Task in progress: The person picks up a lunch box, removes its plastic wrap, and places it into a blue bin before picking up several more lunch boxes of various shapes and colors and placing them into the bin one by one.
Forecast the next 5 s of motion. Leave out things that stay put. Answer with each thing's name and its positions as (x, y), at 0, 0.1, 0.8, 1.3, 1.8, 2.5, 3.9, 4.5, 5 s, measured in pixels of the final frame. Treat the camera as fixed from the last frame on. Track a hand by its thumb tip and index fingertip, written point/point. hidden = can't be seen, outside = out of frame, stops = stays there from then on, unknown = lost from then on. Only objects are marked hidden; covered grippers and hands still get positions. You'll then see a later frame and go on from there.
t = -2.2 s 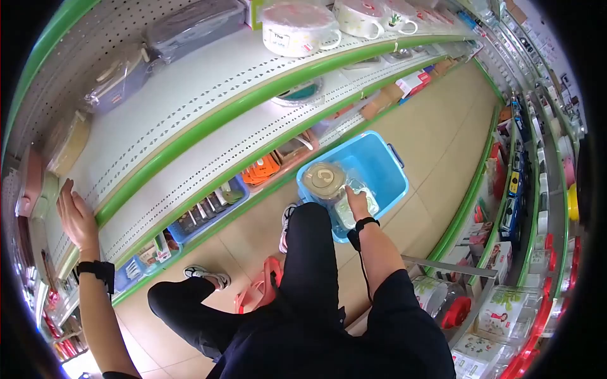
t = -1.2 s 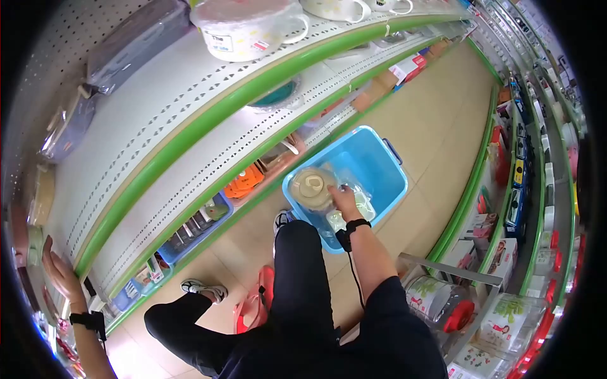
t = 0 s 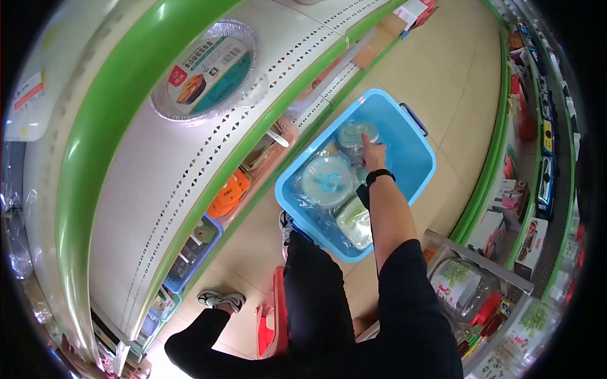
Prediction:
right hand: (363, 134)/(378, 145) (364, 134)/(377, 144) (367, 128)/(369, 137) (397, 140)/(399, 135) unknown

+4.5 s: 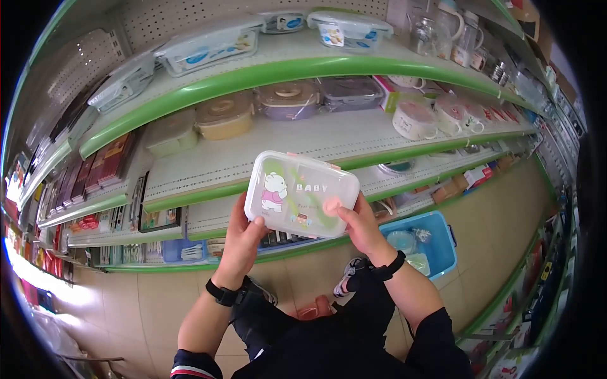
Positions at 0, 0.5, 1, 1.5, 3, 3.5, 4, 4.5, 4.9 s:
pink rectangular BABY lunch box: (303, 195) (338, 205) (417, 209) (451, 247) (433, 256) stops
left hand: (261, 218)/(255, 194) (293, 223)/(284, 194) (261, 155)/(254, 137) (258, 152)/(252, 140) (268, 152)/(267, 147) (263, 155)/(261, 151) (260, 157)/(255, 156) (250, 154)/(238, 142) (190, 139)/(175, 123)
right hand: (338, 209)/(337, 182) (366, 234)/(376, 196) (420, 244)/(448, 218) (457, 252)/(451, 254) (431, 255)/(428, 256) (440, 240)/(440, 242) (383, 169)/(384, 157) (320, 136)/(324, 128) (322, 137)/(325, 130)

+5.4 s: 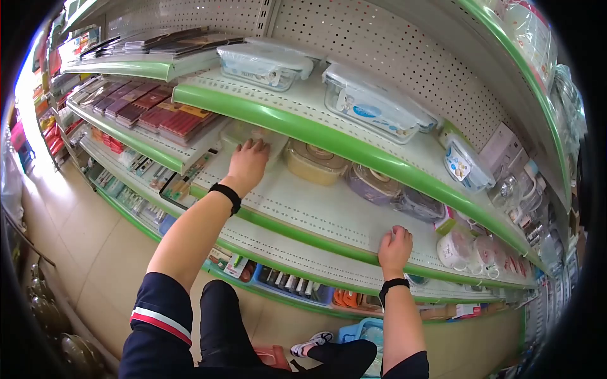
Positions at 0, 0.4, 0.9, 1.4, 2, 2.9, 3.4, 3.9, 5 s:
pale green rectangular lunch box: (252, 141) (254, 161) (265, 187) (259, 172) (344, 265) (430, 361) (406, 364) (406, 360) hidden
left hand: (260, 160)/(266, 147) (257, 183)/(265, 171) (255, 173)/(245, 150) (232, 161)/(228, 158) (317, 252)/(315, 233) (359, 231)/(363, 213) (360, 230)/(362, 216) (355, 229)/(356, 215) (359, 234)/(359, 221)
right hand: (390, 233)/(394, 229) (390, 233)/(395, 228) (390, 232)/(395, 229) (391, 233)/(397, 230) (367, 297)/(375, 276) (428, 373)/(423, 375) (409, 369)/(402, 373) (407, 365)/(398, 367) (432, 286)/(443, 276)

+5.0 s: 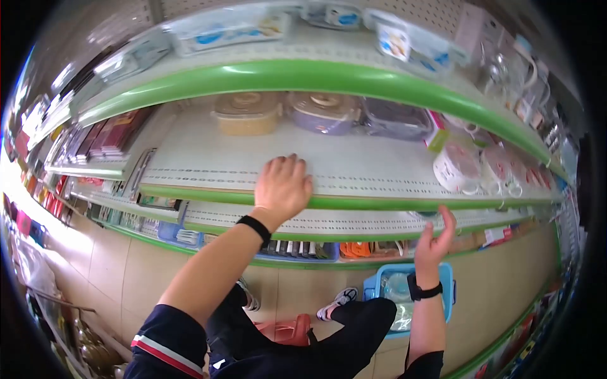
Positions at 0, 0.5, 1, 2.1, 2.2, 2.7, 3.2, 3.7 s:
yellow oval lunch box in plastic wrap: (248, 113) (248, 113) (249, 123) (419, 264) (438, 281) (437, 298) (433, 284) (441, 284)
left hand: (305, 178)/(300, 162) (294, 161)/(281, 138) (263, 127)/(258, 107) (378, 280)/(419, 247) (380, 244)/(409, 207) (363, 204)/(374, 183) stops
right hand: (431, 224)/(442, 209) (366, 162)/(377, 152) (366, 162)/(375, 153) (432, 300)/(435, 285) (443, 308)/(443, 300) (440, 303)/(439, 313) (438, 282)/(440, 298) (445, 283)/(444, 298)

